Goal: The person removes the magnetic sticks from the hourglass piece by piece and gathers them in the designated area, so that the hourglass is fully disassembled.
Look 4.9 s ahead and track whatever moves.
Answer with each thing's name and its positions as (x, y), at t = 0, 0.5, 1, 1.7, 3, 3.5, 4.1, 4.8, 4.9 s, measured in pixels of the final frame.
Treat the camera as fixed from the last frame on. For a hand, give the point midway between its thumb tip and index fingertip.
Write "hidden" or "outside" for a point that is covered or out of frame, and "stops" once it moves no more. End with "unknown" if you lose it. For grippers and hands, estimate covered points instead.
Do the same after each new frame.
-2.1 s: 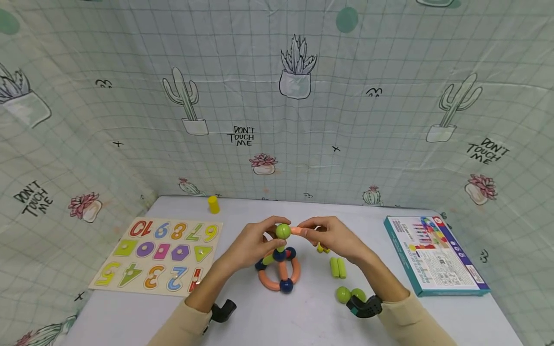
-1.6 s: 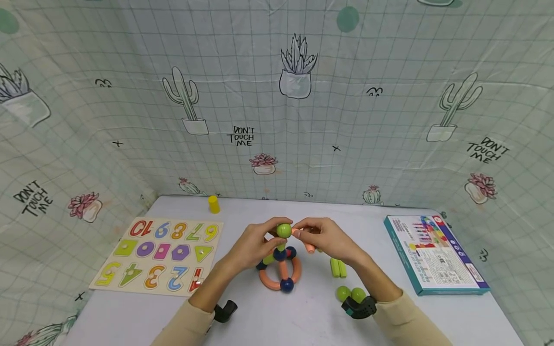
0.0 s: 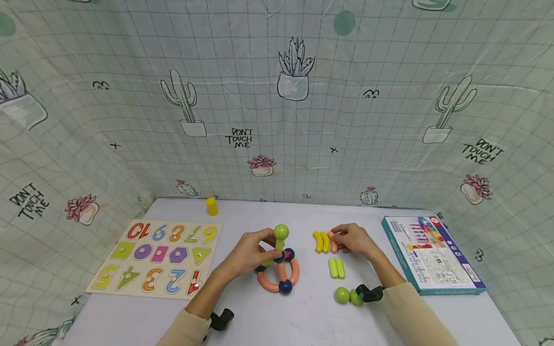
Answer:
right hand: (332, 233) (332, 234) (329, 228) (279, 233) stops

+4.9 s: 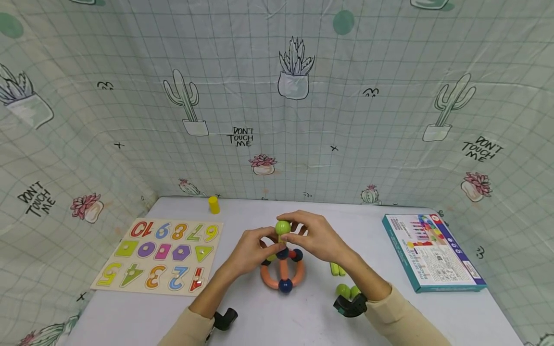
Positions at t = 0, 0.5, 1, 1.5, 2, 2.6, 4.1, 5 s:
green magnetic ball: (283, 228) (283, 226) (294, 209) (324, 232) (330, 278) (330, 290) stops
short green magnetic stick: (282, 241) (282, 239) (283, 243) (283, 243) (284, 242) (284, 242) (283, 244) (325, 218)
left hand: (287, 241) (287, 239) (289, 245) (288, 244) (289, 244) (288, 244) (290, 254) (290, 253)
right hand: (281, 228) (282, 227) (294, 210) (323, 233) (330, 277) (330, 288) (285, 246) (326, 218)

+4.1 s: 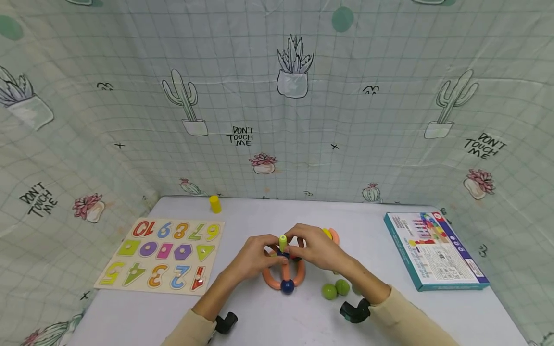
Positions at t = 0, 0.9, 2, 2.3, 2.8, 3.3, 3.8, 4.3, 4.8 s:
short green magnetic stick: (283, 243) (325, 217) (348, 263) (348, 263) (347, 264) (346, 266) (346, 266) (346, 266) hidden
right hand: (285, 245) (326, 217) (348, 259) (348, 260) (347, 260) (345, 257) (337, 247) (296, 250) (285, 255)

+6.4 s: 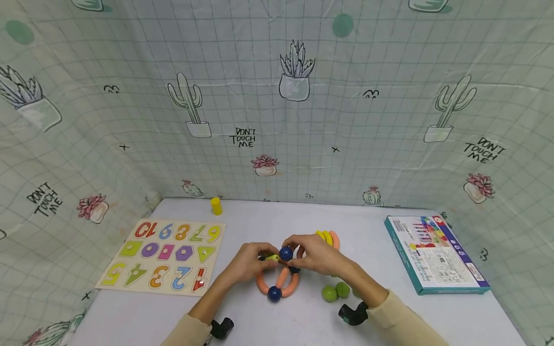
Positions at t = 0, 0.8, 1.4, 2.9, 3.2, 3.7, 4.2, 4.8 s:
dark blue magnetic ball: (286, 254) (287, 253) (287, 253) (374, 288) stops
right hand: (288, 255) (288, 254) (288, 255) (374, 289) (373, 290) (373, 290) (370, 279) (302, 256)

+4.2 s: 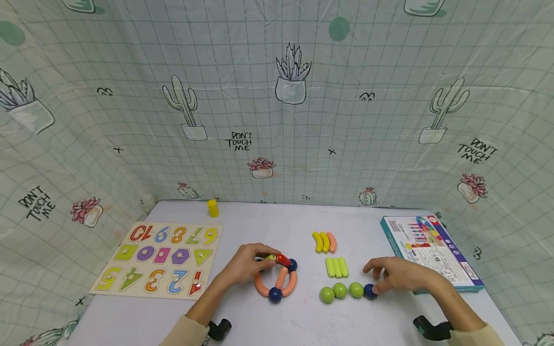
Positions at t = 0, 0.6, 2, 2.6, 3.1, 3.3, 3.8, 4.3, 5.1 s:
short red magnetic stick: (283, 260) (283, 260) (290, 247) (339, 240) (356, 265) (353, 267) stops
left hand: (281, 257) (279, 255) (273, 256) (273, 256) (273, 256) (273, 256) (272, 257) stops
right hand: (367, 280) (299, 258) (291, 248) (336, 238) (352, 262) (350, 263) (349, 261) (349, 260) (307, 251)

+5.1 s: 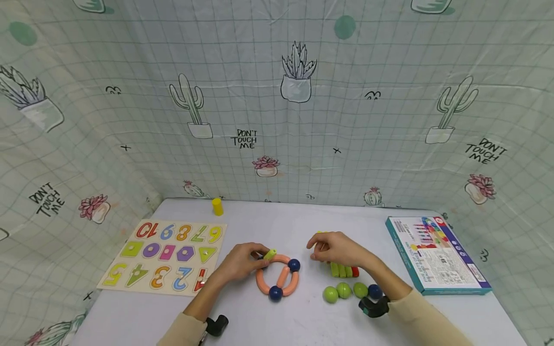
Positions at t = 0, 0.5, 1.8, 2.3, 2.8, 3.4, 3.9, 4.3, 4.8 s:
short green magnetic stick: (270, 255) (270, 256) (321, 231) (370, 261) (362, 266) stops
left hand: (272, 257) (271, 258) (271, 260) (272, 260) (271, 260) (271, 259) (271, 259) (276, 273) (278, 288)
right hand: (311, 250) (274, 255) (322, 230) (368, 258) (360, 261) (359, 260) (339, 253) (290, 269) (284, 274)

